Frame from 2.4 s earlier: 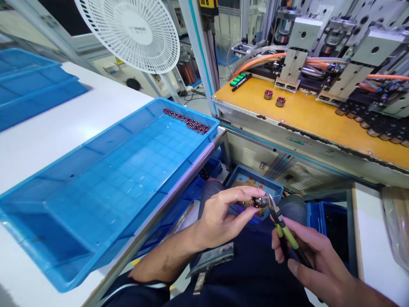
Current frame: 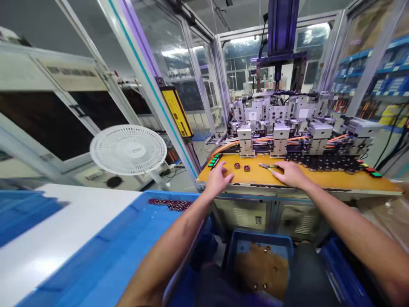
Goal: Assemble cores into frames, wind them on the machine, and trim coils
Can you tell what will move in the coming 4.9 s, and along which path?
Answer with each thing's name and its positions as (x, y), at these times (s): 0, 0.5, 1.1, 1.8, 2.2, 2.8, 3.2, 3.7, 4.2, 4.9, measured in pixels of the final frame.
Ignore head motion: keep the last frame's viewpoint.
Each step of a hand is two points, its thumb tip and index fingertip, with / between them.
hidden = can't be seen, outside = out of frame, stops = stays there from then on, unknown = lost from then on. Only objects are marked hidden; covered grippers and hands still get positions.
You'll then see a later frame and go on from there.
red-wound ring coil: (237, 165) (218, 174) (257, 268) (260, 270) (254, 269) (265, 278) (269, 282) (275, 299) (263, 281) (264, 285)
left hand: (233, 176)/(228, 165) (227, 174)/(213, 163) (264, 292)/(247, 236) (261, 286)/(243, 249) (259, 285)/(235, 244) (271, 302)/(264, 267) (272, 301)/(267, 274) outside/(276, 284) (268, 299)/(264, 270) (268, 305)/(265, 273)
right hand: (273, 172)/(274, 167) (272, 170)/(274, 166) (278, 279)/(279, 292) (265, 276)/(274, 269) (269, 266)/(273, 275) (269, 271)/(280, 284) (274, 273)/(284, 285) (263, 284)/(266, 287) (264, 273)/(270, 273) (268, 273)/(276, 287)

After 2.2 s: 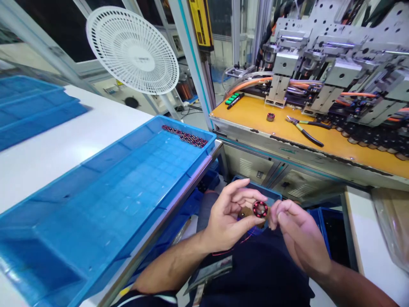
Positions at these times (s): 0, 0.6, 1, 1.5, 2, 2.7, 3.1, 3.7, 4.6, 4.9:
red-wound ring coil: (260, 209) (269, 219) (272, 223) (276, 236) (266, 220) (266, 223) (265, 230) (266, 230) (270, 226) (270, 223)
left hand: (263, 222)/(249, 181) (273, 239)/(274, 211) (272, 237)/(273, 217) (275, 247)/(279, 227) (267, 234)/(271, 213) (267, 238)/(270, 215) (268, 254)/(273, 221) (267, 255)/(271, 227) (272, 257)/(274, 211) (267, 235)/(270, 219)
right hand: (277, 211)/(276, 218) (278, 216)/(283, 228) (282, 218)/(286, 229) (268, 223)/(271, 227) (271, 215)/(276, 217) (274, 216)/(278, 228) (276, 225)/(282, 238) (292, 233)/(289, 223) (284, 226)/(280, 232) (285, 226)/(280, 232)

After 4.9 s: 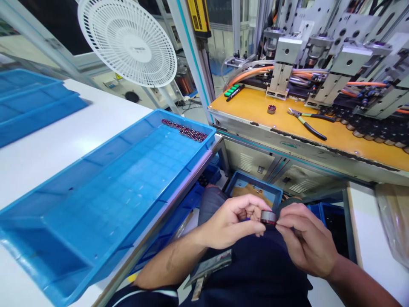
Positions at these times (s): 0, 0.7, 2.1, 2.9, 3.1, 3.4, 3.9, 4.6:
red-wound ring coil: (268, 218) (267, 232) (269, 230) (270, 230) (265, 209) (263, 211) (262, 206) (277, 197)
left hand: (265, 230)/(268, 215) (261, 231)/(271, 224) (256, 209)/(277, 235) (262, 225)/(274, 223) (264, 226)/(262, 211) (268, 229)/(246, 211) (264, 223)/(254, 210) (280, 223)/(277, 194)
right hand: (283, 221)/(278, 228) (281, 228)/(278, 237) (282, 228)/(282, 236) (283, 222)/(282, 229) (282, 216)/(278, 222) (280, 209)/(277, 215) (266, 216)/(270, 223) (282, 204)/(284, 201)

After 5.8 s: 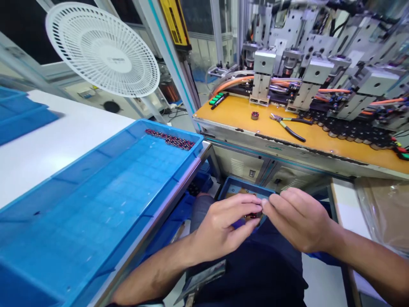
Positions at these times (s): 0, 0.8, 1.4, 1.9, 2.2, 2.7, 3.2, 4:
green-handled wire cutters: (287, 124) (286, 124) (265, 222) (257, 220) (257, 222) (265, 219) (260, 227) (257, 227)
red-wound ring coil: (252, 213) (227, 196) (233, 189) (231, 194) (231, 195) (231, 200) (235, 202) (234, 205)
left hand: (257, 219)/(266, 211) (229, 206)/(232, 201) (234, 199)/(237, 194) (232, 203)/(236, 197) (231, 204)/(236, 198) (232, 212)/(231, 209) (234, 214)/(220, 206) (233, 217)/(220, 208)
right hand: (275, 219)/(263, 217) (280, 135)/(288, 130) (272, 251)/(263, 215) (262, 241)/(253, 209) (260, 242)/(251, 212) (265, 239)/(257, 211) (269, 253)/(259, 217) (264, 253)/(252, 217)

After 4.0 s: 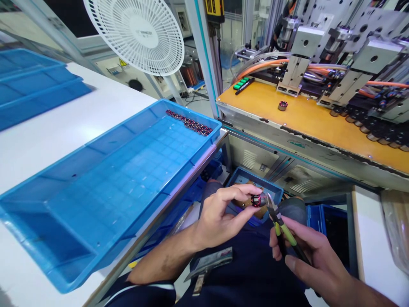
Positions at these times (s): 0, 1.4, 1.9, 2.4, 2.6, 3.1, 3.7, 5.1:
green-handled wire cutters: (281, 228) (319, 112) (318, 112) (320, 114) (320, 114) (316, 114) (310, 112) (320, 115)
red-wound ring coil: (259, 200) (248, 186) (195, 177) (174, 126) (179, 122) hidden hidden hidden
red-wound ring coil: (282, 106) (282, 106) (282, 106) (282, 106) (282, 106) (282, 106) (283, 97) (275, 202)
left hand: (255, 212)/(246, 202) (244, 187)/(247, 174) (200, 178)/(199, 167) (178, 121)/(176, 120) (183, 119)/(180, 118) unknown
right hand: (288, 257)/(277, 216) (315, 115)/(324, 112) (315, 119)/(325, 115) (316, 120)/(327, 117) (317, 121)/(327, 117) (315, 117)/(320, 114) (313, 120)/(318, 117) (281, 207)/(287, 209)

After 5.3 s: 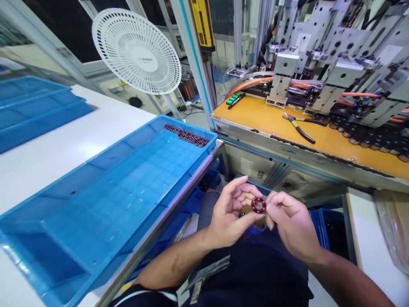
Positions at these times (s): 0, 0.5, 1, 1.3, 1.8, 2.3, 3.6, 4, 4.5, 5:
red-wound ring coil: (258, 206) (260, 209) (264, 213) (262, 214) (267, 222) (262, 218) (259, 229) (262, 233) (265, 223) (267, 216)
left hand: (263, 218)/(247, 178) (259, 221)/(252, 186) (265, 228)/(268, 207) (263, 227)/(266, 207) (266, 235)/(270, 215) (262, 231)/(266, 211) (261, 252)/(265, 226) (261, 253)/(268, 228) (268, 245)/(271, 214) (263, 233)/(264, 221)
right hand: (267, 207)/(271, 216) (273, 209)/(274, 219) (268, 208)/(278, 223) (274, 207)/(282, 222) (275, 216)/(274, 209) (269, 208)/(276, 215) (286, 237)/(282, 230) (277, 237)/(271, 241) (277, 222)/(274, 227) (280, 221)/(276, 225)

